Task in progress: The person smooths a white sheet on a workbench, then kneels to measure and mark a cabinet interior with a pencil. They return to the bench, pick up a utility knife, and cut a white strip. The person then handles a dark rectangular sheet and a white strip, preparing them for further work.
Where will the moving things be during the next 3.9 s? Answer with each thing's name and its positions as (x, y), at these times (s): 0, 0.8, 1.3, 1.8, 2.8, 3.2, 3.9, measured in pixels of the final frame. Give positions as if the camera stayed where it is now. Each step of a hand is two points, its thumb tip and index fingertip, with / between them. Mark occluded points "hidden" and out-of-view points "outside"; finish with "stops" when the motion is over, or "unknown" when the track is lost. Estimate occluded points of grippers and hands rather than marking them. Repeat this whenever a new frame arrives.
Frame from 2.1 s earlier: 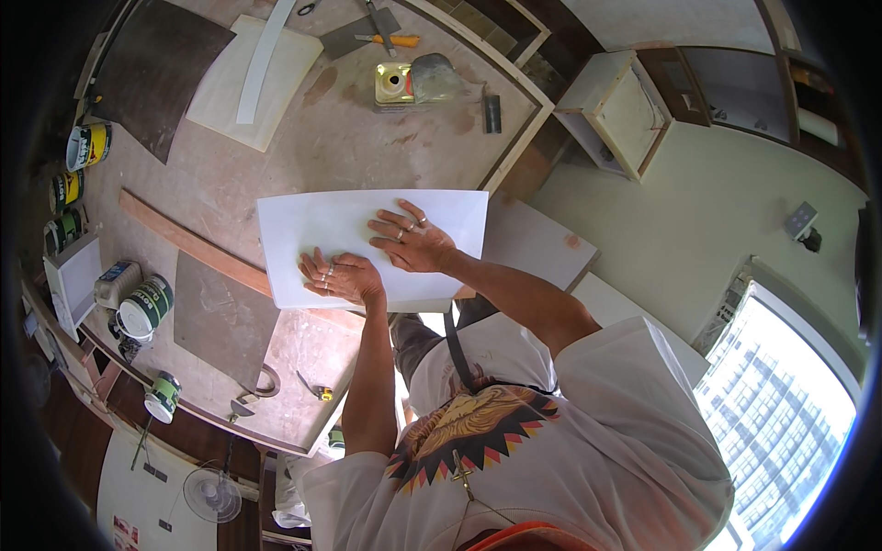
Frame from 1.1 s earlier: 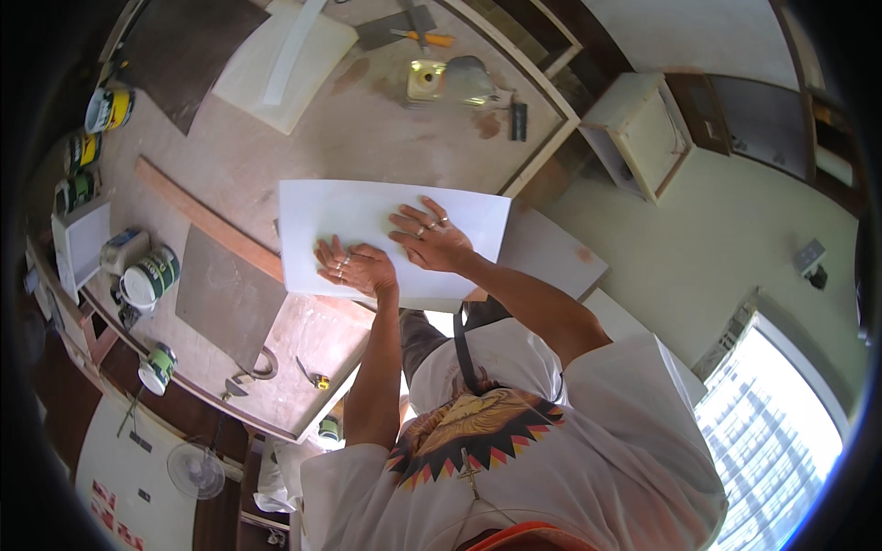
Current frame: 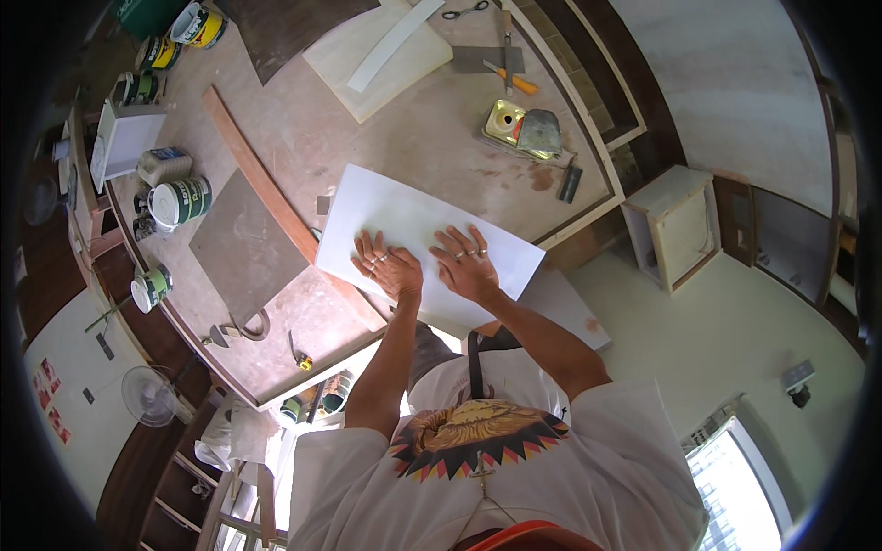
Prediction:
narrow white laminate strip: (390, 41) (390, 41) (390, 41) (387, 42) (361, 82) (311, 97) (372, 368)
left hand: (393, 248)/(379, 231) (401, 255)/(386, 236) (409, 263)/(393, 244) (408, 264)/(393, 247) (424, 252)/(402, 233) (415, 239)/(400, 222) (384, 300)/(399, 268)
right hand: (443, 265)/(435, 253) (398, 86)/(403, 76) (393, 59)/(393, 63) (382, 63)/(385, 49) (367, 84)/(361, 81) (339, 94)/(339, 80) (343, 317)/(341, 280)

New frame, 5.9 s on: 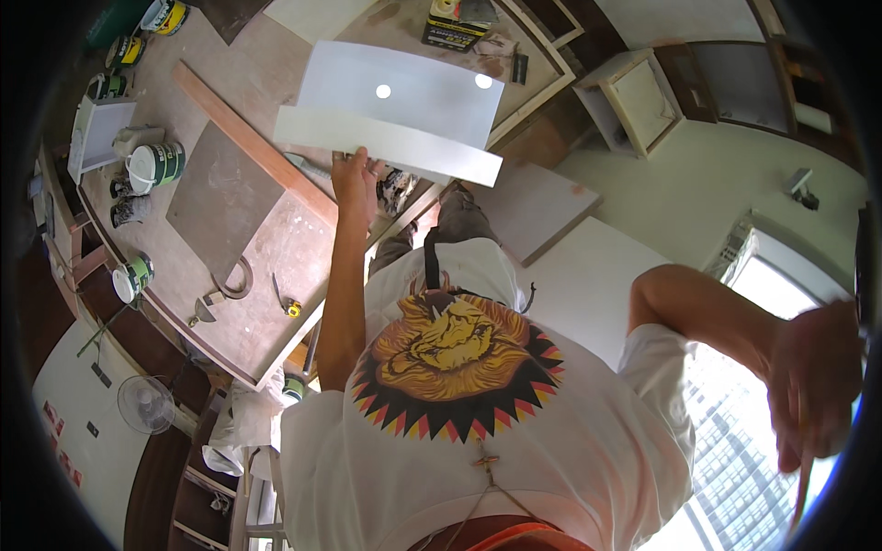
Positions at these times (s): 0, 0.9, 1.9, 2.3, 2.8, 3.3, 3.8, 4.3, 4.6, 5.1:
narrow white laminate strip: (389, 141) (492, 111) (661, 131) (656, 122) (663, 107) outside outside outside outside outside
yellow pencil: hidden (563, 156) (673, 171) (671, 164) (671, 147) (661, 42) outside outside outside outside
left hand: (366, 149)/(349, 131) (475, 104)/(468, 85) (407, 143)/(380, 144) (410, 142)/(384, 141) (420, 142)/(385, 139) (522, 10)/(510, 14) outside outside outside outside
right hand: (805, 449)/(822, 447) (536, 148)/(538, 150) (671, 160)/(667, 164) (668, 152)/(665, 155) (672, 134)/(667, 135) (655, 30)/(655, 29) outside outside outside outside

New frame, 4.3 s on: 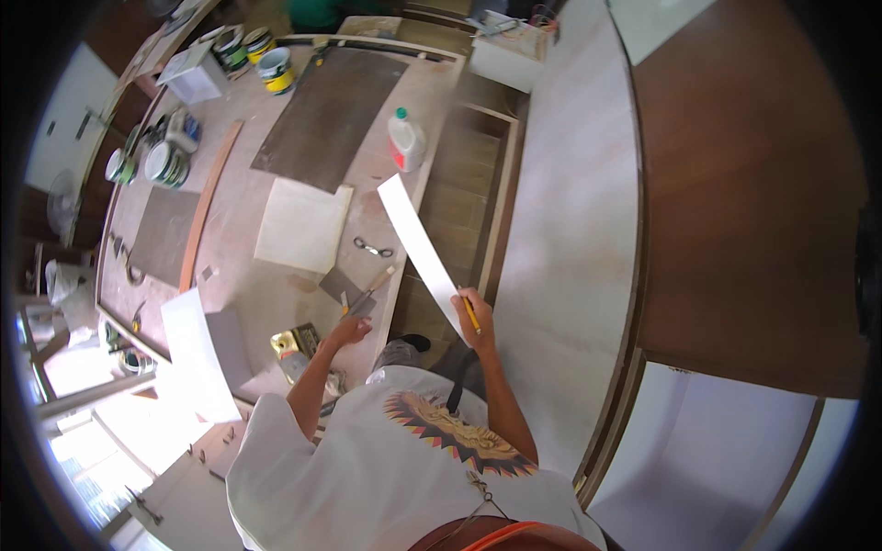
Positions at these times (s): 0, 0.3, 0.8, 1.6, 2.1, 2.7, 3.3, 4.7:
narrow white laminate strip: (423, 258) (402, 245) (341, 298) (349, 390) (396, 439) (398, 453) stops
yellow pencil: (470, 311) (463, 284) (405, 275) (333, 335) (354, 396) (381, 377) (379, 375) (403, 426)
left hand: (371, 328)/(368, 320) (380, 285)/(380, 274) (329, 319)/(316, 313) (343, 401)/(355, 405) (413, 445)/(416, 440) (421, 456)/(420, 449) (413, 453)/(416, 449) (424, 456)/(427, 453)
right hand: (456, 298)/(459, 298) (439, 277)/(439, 278) (382, 288)/(383, 284) (334, 349)/(329, 353) (358, 407)/(352, 421) (383, 381)/(381, 391) (382, 380)/(381, 384) (407, 435)/(405, 437)

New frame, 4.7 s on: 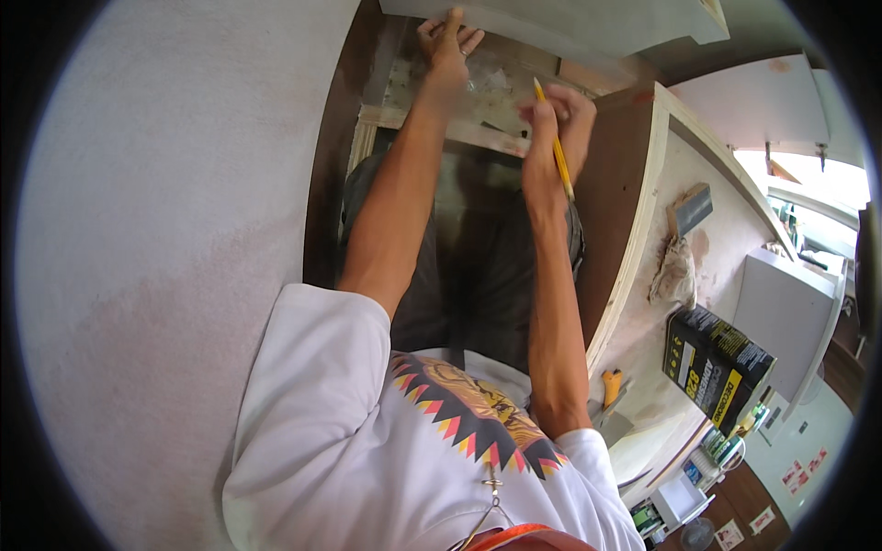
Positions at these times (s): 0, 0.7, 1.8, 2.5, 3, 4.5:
yellow pencil: (555, 142) (552, 63) (561, 67) (538, 71) stops
right hand: (550, 107)/(547, 95) (537, 48)/(538, 40) (544, 49)/(543, 42) (530, 52)/(534, 45) (528, 52)/(532, 44) (527, 55)/(536, 50)

